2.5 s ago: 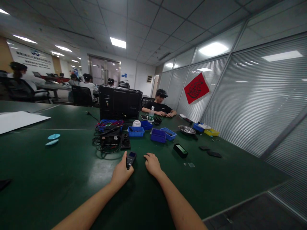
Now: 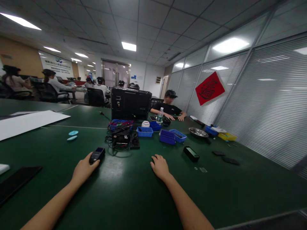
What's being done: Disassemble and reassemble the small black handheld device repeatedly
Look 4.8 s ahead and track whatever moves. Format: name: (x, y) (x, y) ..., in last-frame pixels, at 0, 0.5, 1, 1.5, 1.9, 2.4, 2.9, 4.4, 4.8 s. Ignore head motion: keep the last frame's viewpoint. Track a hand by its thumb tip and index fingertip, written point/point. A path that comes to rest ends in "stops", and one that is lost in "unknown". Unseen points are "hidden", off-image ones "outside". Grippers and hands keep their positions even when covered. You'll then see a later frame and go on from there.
black handheld device casing: (97, 157) (124, 160) (149, 162) (153, 158) (171, 151) (152, 161) (149, 162) (153, 167) (153, 167)
left hand: (99, 159)/(93, 153) (125, 165)/(120, 154) (153, 174)/(147, 155) (147, 172)/(144, 156) (147, 170)/(145, 156) (142, 166)/(142, 151) (143, 166)/(145, 156) (143, 170)/(151, 162) (143, 169)/(150, 161)
right hand: (152, 162)/(152, 157) (151, 162)/(152, 157) (156, 155)/(155, 151) (155, 161)/(157, 151) (170, 152)/(175, 145) (153, 156)/(151, 156) (151, 164)/(151, 153) (168, 157)/(170, 152) (172, 153)/(173, 152)

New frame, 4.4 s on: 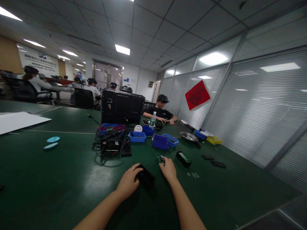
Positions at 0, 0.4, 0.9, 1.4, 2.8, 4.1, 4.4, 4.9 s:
black handheld device casing: (145, 176) (146, 176) (145, 176) (146, 175) (147, 176) (145, 172) (142, 168) (142, 165)
green circuit board with display: (162, 160) (163, 159) (164, 159) (164, 160) (150, 164) (146, 168) (143, 165) (142, 163)
left hand: (135, 180)/(143, 171) (135, 179)/(143, 170) (136, 177)/(138, 161) (138, 173)/(140, 164) (150, 185)/(140, 161) (147, 181)/(140, 160) (140, 175)/(137, 159) (139, 177)/(143, 164)
right hand: (161, 163)/(163, 158) (165, 159)/(166, 158) (165, 162)/(168, 160) (162, 163)/(166, 161) (151, 166)/(152, 167) (144, 173)/(148, 165) (145, 169)/(147, 167) (147, 167)/(146, 163)

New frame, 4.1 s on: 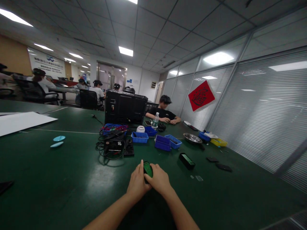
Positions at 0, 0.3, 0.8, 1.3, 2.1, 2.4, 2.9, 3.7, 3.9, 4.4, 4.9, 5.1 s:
black handheld device casing: (148, 172) (145, 169) (145, 166) (146, 166) (137, 171) (133, 167) (130, 168) (91, 165) (80, 163) (70, 162) stops
green circuit board with display: (148, 169) (145, 165) (145, 164) (142, 167) hidden hidden hidden hidden hidden hidden hidden hidden
left hand: (149, 182)/(142, 161) (142, 175)/(139, 160) (141, 178)/(145, 164) (137, 174)/(139, 163) (132, 164)/(132, 161) (137, 171)/(129, 159) (133, 172)/(127, 161) (94, 166)/(88, 159) (84, 163)/(76, 158) (74, 162)/(70, 157) (74, 162)/(67, 156) (74, 162)/(73, 157)
right hand: (147, 174)/(150, 166) (147, 170)/(150, 168) (150, 168)/(148, 164) (149, 173)/(151, 162) (136, 181)/(135, 167) (141, 172)/(139, 163) (150, 169)/(147, 166) (151, 169)/(147, 168) stops

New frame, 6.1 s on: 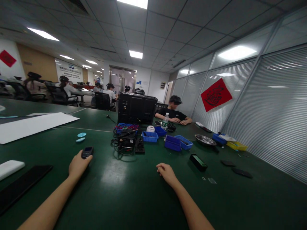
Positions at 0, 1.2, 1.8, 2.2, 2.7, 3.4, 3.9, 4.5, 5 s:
black handheld device casing: hidden (90, 153) (114, 161) (124, 164) (141, 167) (154, 167) (165, 162) (173, 154) (154, 165)
right hand: (159, 168)/(156, 168) (159, 168)/(156, 168) (159, 168)/(156, 168) (159, 168)/(156, 168) (158, 169)/(155, 169) (155, 169)/(157, 158) (165, 165)/(169, 156) (172, 158)/(179, 150) (155, 168)/(157, 159)

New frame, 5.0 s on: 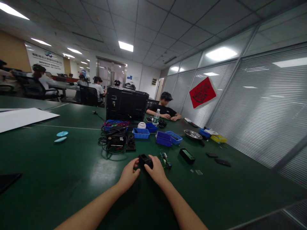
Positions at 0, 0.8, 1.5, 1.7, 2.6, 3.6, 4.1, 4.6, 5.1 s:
black handheld device casing: (145, 162) (147, 162) (145, 169) stops
green circuit board with display: (166, 160) (166, 160) (164, 156) (164, 156) (164, 157) (157, 157) (151, 159) (147, 163) (145, 165)
left hand: (137, 170)/(139, 159) (134, 166)/(135, 158) (141, 176)/(140, 157) stops
right hand: (146, 165)/(148, 155) (149, 163)/(151, 156) (156, 157)/(155, 160) (163, 157)/(164, 153) (162, 157)/(167, 154) (158, 160)/(159, 155) (155, 161)/(154, 155) (150, 166)/(149, 160) (150, 169)/(148, 161)

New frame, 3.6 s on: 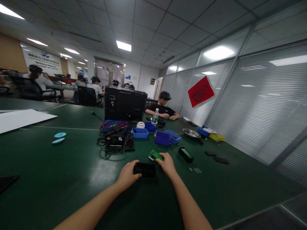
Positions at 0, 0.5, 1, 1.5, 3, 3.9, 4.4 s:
black handheld device casing: (145, 169) (145, 169) (145, 170) (145, 168) (145, 167) (153, 159) (149, 160)
green circuit board with display: (156, 156) (150, 158) (147, 162) (145, 165) (144, 165) (153, 157) (145, 162)
left hand: (139, 176)/(139, 162) (138, 175)/(139, 162) (138, 175)/(139, 162) (138, 175)/(138, 160) (137, 172)/(137, 159) (136, 170)/(137, 159) (136, 170)/(137, 159)
right hand: (158, 159)/(158, 154) (154, 160)/(153, 154) (149, 166)/(148, 159) (149, 168)/(147, 160) (149, 169)/(147, 163) (154, 160)/(157, 158) (151, 165)/(153, 156)

